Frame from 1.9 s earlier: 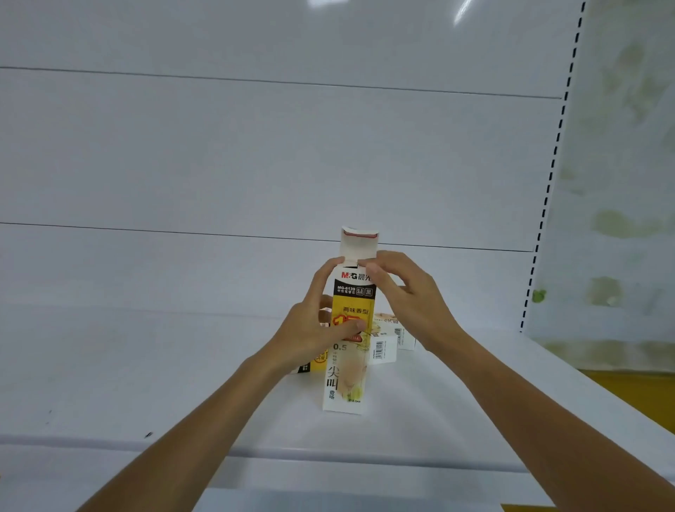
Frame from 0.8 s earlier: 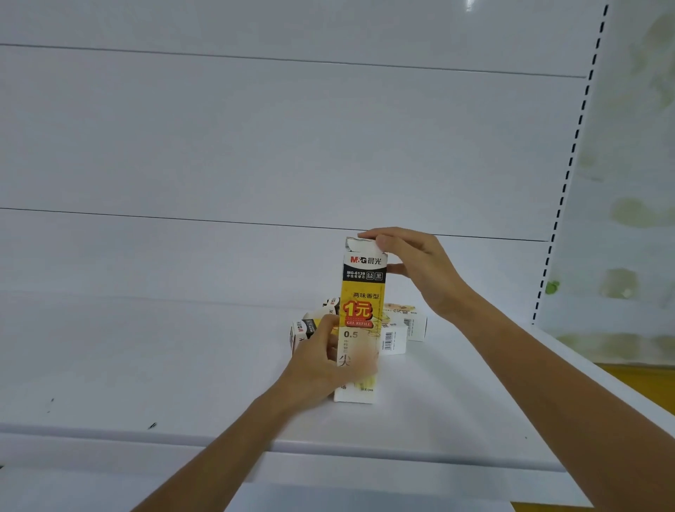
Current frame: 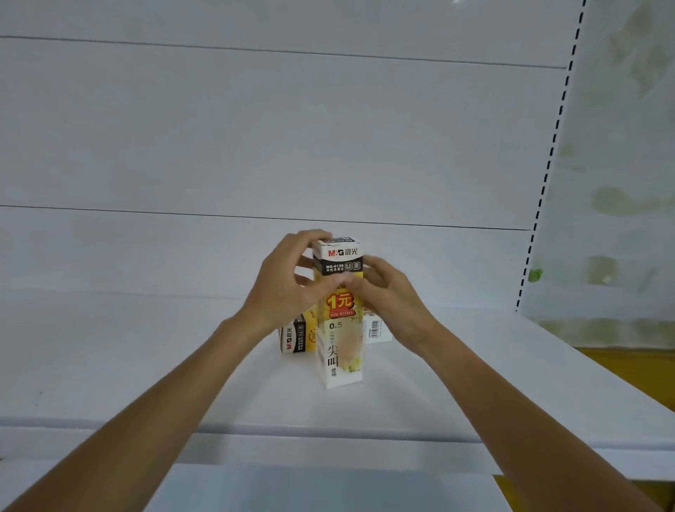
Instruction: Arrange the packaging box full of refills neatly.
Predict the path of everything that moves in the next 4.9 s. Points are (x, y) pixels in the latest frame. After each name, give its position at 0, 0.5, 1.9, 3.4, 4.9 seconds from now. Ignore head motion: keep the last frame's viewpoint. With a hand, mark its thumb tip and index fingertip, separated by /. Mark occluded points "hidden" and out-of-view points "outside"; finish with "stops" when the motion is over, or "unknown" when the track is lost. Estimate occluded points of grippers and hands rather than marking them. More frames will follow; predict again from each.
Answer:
yellow and white refill box: (340, 312) (345, 326) (345, 339) (353, 339) (353, 339)
yellow and white refill box: (369, 301) (369, 301) (334, 287) (271, 285) (303, 279)
left hand: (347, 273)/(334, 232) (312, 319)/(273, 340) (300, 312)/(302, 307) (343, 282)/(323, 252) (338, 278)/(305, 236)
right hand: (338, 281)/(347, 259) (381, 346)/(380, 304) (343, 302)/(347, 292) (337, 240)/(343, 225) (332, 262)/(359, 211)

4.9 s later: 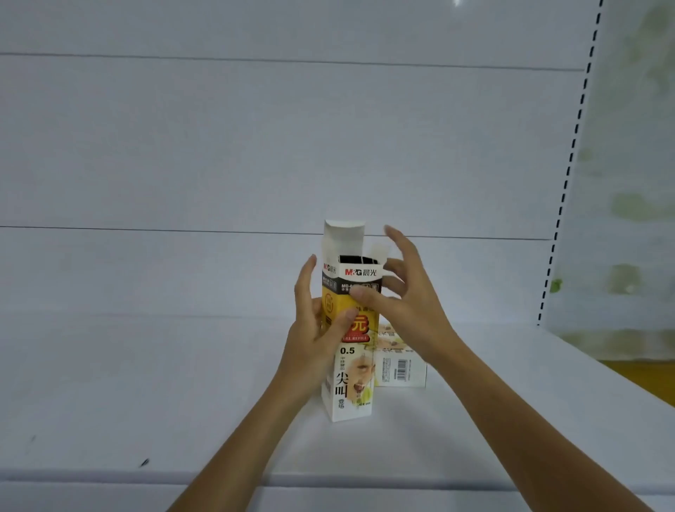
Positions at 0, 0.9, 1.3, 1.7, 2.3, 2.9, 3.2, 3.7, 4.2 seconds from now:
yellow and white refill box: (351, 340) (346, 337) (344, 337) (344, 336) (344, 338) (346, 342) (345, 339) (349, 382) (359, 378)
left hand: (358, 302)/(321, 256) (360, 279)/(340, 255) (355, 279)/(335, 253) (352, 314)/(345, 311) (347, 314)/(348, 318) (354, 315)/(333, 290) (354, 276)/(351, 247) (300, 345)/(273, 332) (270, 313)/(282, 324)
right hand: (351, 284)/(379, 228) (357, 264)/(363, 242) (360, 232)/(351, 240) (346, 248)/(333, 247) (346, 245)/(334, 253) (340, 285)/(333, 263) (322, 337)/(346, 262) (373, 414)/(382, 326) (386, 350)/(396, 341)

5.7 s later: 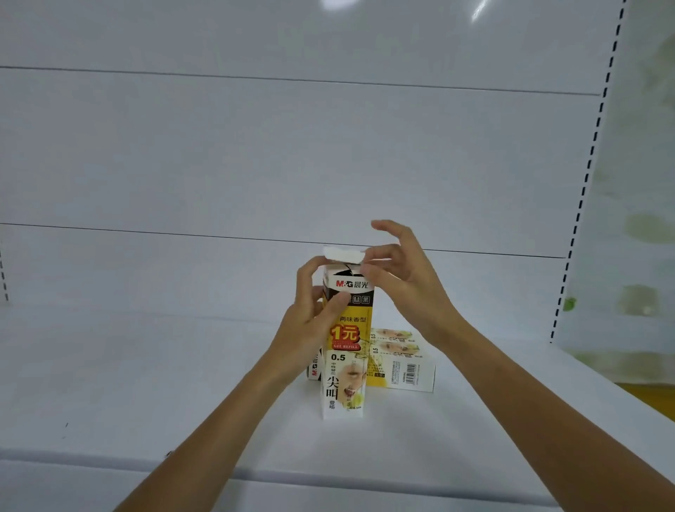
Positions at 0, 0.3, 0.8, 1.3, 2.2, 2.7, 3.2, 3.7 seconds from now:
yellow and white refill box: (346, 342) (347, 342) (347, 342) (347, 343) (340, 363) (359, 384) (367, 386) (369, 383)
yellow and white refill box: (382, 336) (382, 336) (382, 336) (382, 336) (382, 336) (382, 336) (382, 336) (367, 340)
left hand: (351, 287)/(341, 259) (347, 295)/(337, 271) (349, 296)/(341, 260) (350, 280)/(350, 257) (274, 288)/(276, 279) (306, 349)/(310, 352) (273, 306)/(286, 318) (321, 319)/(337, 339)
right hand: (361, 263)/(365, 230) (354, 254)/(344, 255) (356, 260)/(346, 258) (354, 284)/(355, 250) (378, 393)/(381, 342) (402, 405)/(399, 361) (425, 329)/(436, 331) (409, 340)/(406, 359)

